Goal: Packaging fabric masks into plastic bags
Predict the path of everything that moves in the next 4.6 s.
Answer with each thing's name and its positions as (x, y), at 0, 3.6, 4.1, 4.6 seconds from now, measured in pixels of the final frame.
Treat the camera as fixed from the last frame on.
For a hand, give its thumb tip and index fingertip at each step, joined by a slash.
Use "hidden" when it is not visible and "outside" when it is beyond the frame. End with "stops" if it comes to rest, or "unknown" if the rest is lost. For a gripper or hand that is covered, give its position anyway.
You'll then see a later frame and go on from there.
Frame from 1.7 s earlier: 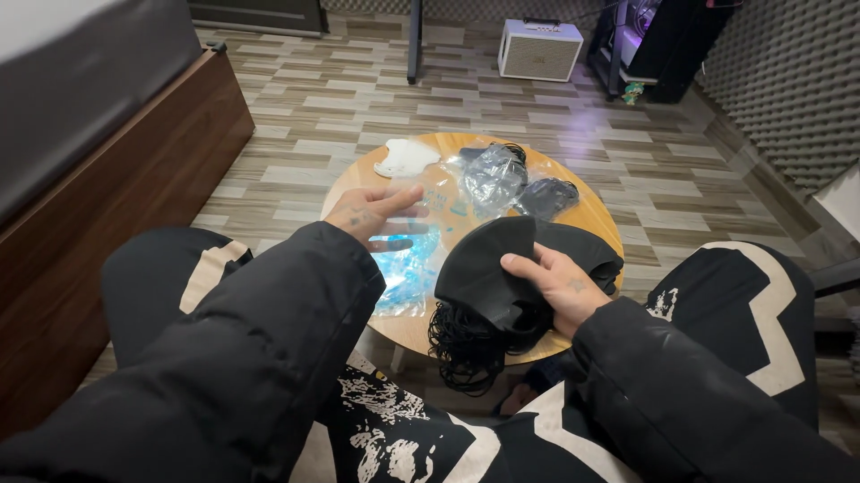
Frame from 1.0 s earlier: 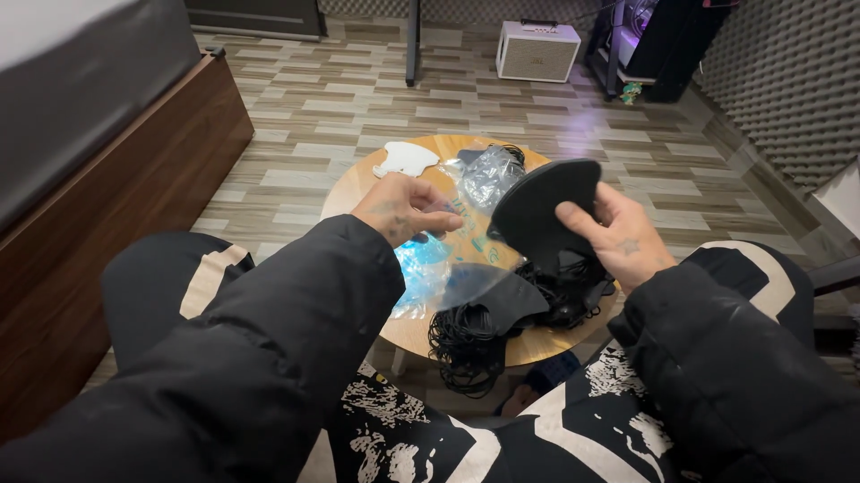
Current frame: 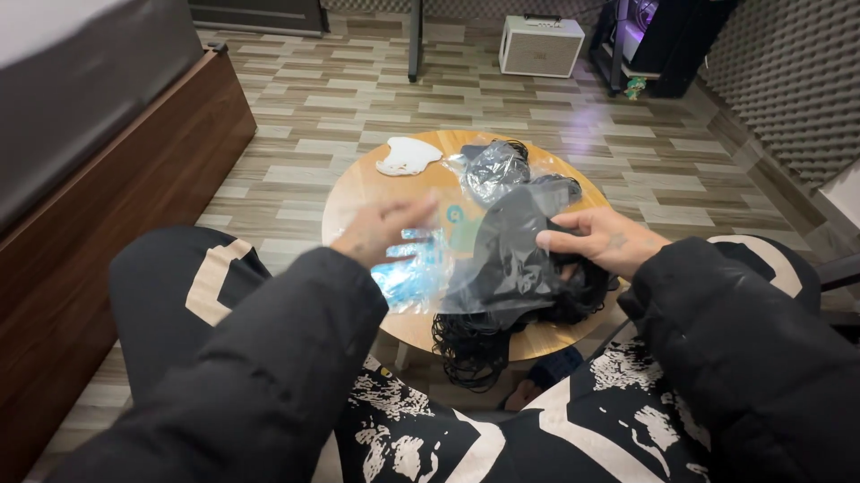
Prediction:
small stack of black masks: (517, 252) (403, 236) (404, 235) (555, 150)
clear plastic bag: (486, 255) (405, 223) (406, 222) (564, 129)
left hand: (439, 196)/(423, 203) (406, 210)/(385, 213) (407, 210)/(385, 212) (544, 142)/(525, 149)

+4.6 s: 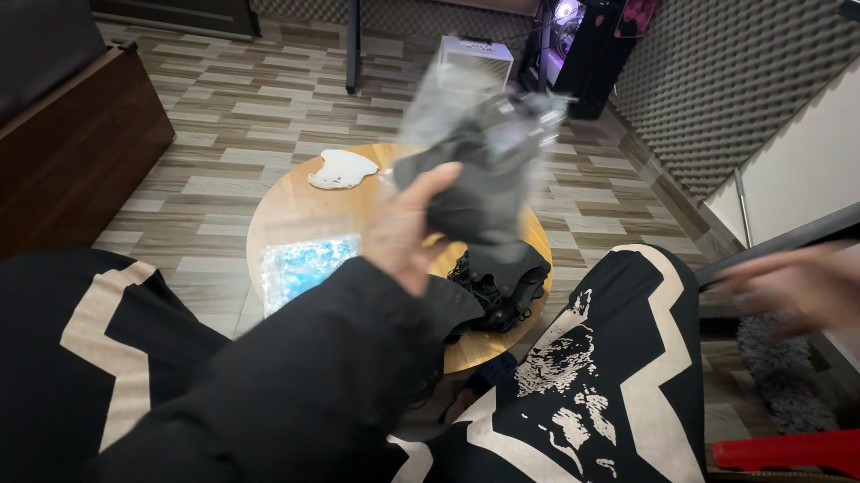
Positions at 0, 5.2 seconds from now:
left hand: (458, 168)/(444, 171) (362, 277)/(359, 276)

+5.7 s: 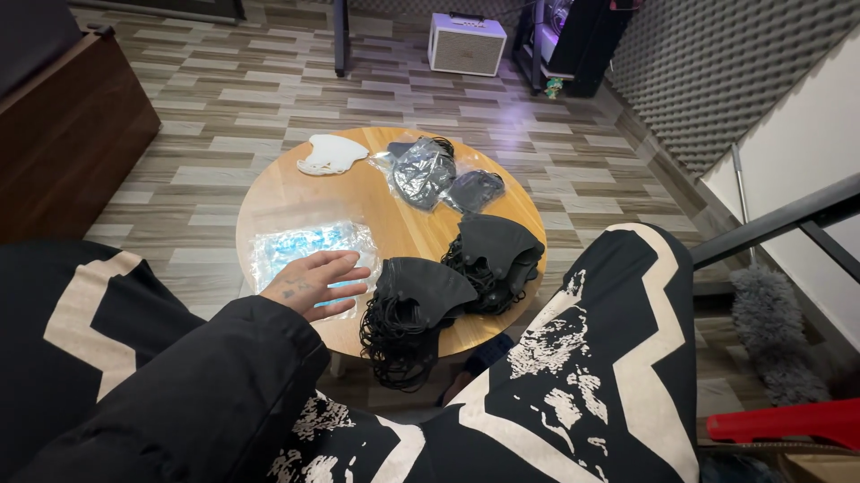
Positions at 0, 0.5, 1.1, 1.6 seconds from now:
thick bundle of black masks: hidden (656, 164) (386, 263) (407, 261)
left hand: (356, 257)/(355, 258) (317, 199)/(343, 207) (304, 187)/(344, 195) (299, 173)/(338, 200)

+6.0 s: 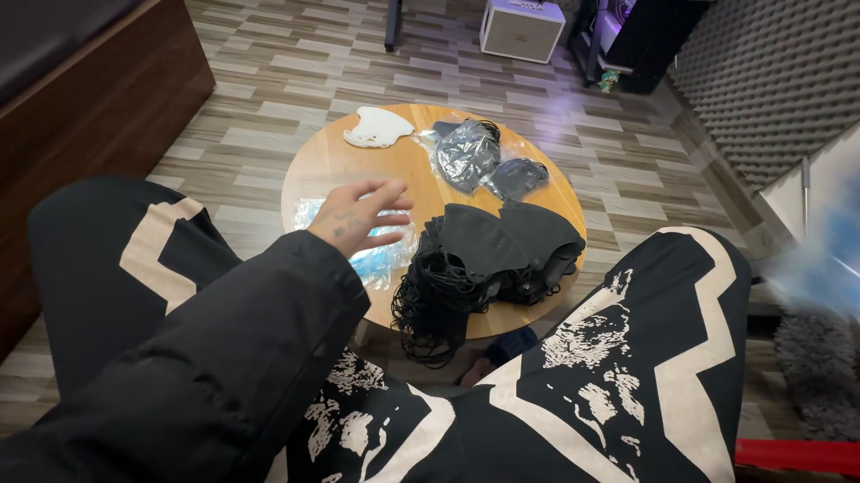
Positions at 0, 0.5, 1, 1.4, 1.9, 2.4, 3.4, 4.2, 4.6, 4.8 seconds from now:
stack of blue-printed plastic bags: (826, 262) (442, 143) (391, 164) (260, 204) (345, 219) (323, 232) stops
black fabric mask: hidden hidden hidden hidden hidden hidden (489, 247) (502, 230) (435, 224) (412, 219)
left hand: (405, 181)/(400, 185) (472, 126)/(489, 140) (389, 164)/(385, 176) (307, 188)/(276, 197) (339, 217)/(302, 207) (322, 234)/(280, 204) (393, 246)/(382, 245) (428, 208)/(414, 214) (454, 210)/(443, 215) (416, 200)/(405, 209)
right hand: (759, 159)/(780, 183) (465, 162)/(482, 134) (447, 121)/(479, 137) (488, 171)/(494, 162) (571, 190)/(561, 181) (549, 209)/(544, 199) (505, 264)/(534, 242) (550, 215)/(553, 211) (482, 205)/(482, 198) (512, 226)/(520, 216)

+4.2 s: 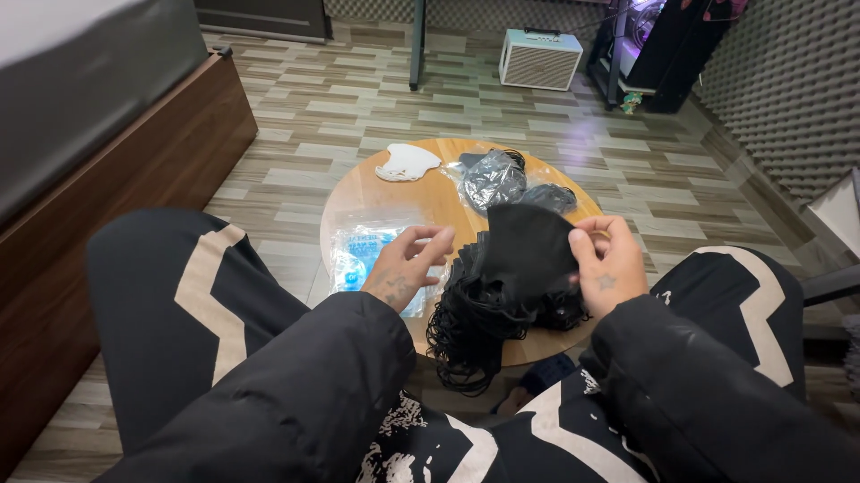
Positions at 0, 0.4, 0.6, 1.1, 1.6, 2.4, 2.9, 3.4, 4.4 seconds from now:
black fabric mask: (529, 251) (464, 246) (441, 242) (440, 251) (446, 251) hidden hidden hidden hidden
black fabric mask: hidden hidden (515, 267) (515, 267) (535, 255) (465, 255) (471, 266) (479, 263) (443, 246)
left hand: (458, 231)/(444, 237) (482, 232)/(471, 237) (445, 224)/(435, 234) (439, 235)/(422, 241) (436, 235)/(429, 244) (447, 223)/(455, 241) (462, 221)/(475, 247) (441, 212)/(448, 208) (435, 226)/(432, 241)
right hand: (576, 234)/(579, 230) (508, 226)/(508, 220) (539, 246)/(546, 237) (527, 287)/(554, 252) (569, 241)/(574, 236) (487, 240)/(500, 236) (492, 235)/(491, 231) (506, 228)/(503, 232) (528, 283)/(554, 257)

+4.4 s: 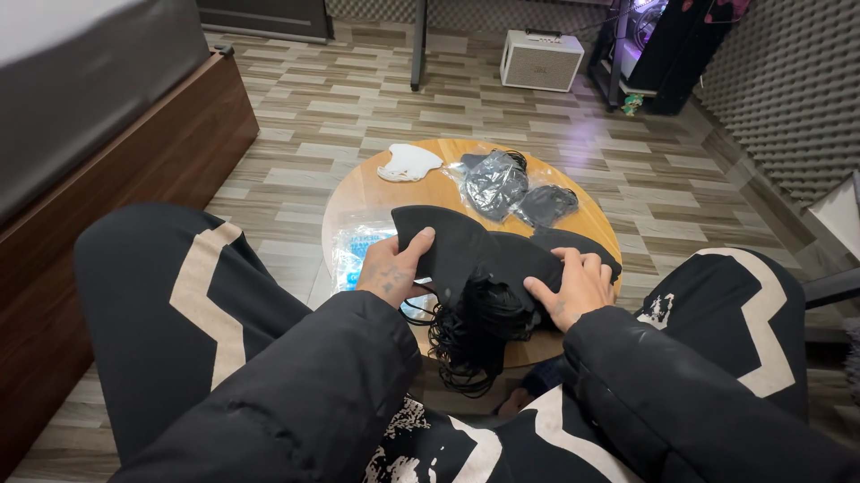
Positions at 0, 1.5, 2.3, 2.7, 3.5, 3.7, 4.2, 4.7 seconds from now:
black fabric mask: (521, 266) (472, 259) (481, 269) (484, 267) (448, 246) stops
black fabric mask: hidden hidden hidden hidden (515, 261) (515, 261) (527, 263) (553, 253)
left hand: (439, 226)/(436, 242) (471, 240)/(465, 255) (446, 212)/(452, 212) (442, 214)/(447, 211) (437, 231)/(436, 246) (439, 233)/(438, 246) (440, 232)/(440, 245) (435, 227)/(435, 241)
right hand: (531, 284)/(557, 258) (499, 239)/(508, 235) (511, 233)/(503, 237) (512, 240)/(504, 250) (518, 273)/(538, 245) (515, 281)/(540, 247) (538, 261)/(548, 248) (584, 231)/(585, 227)

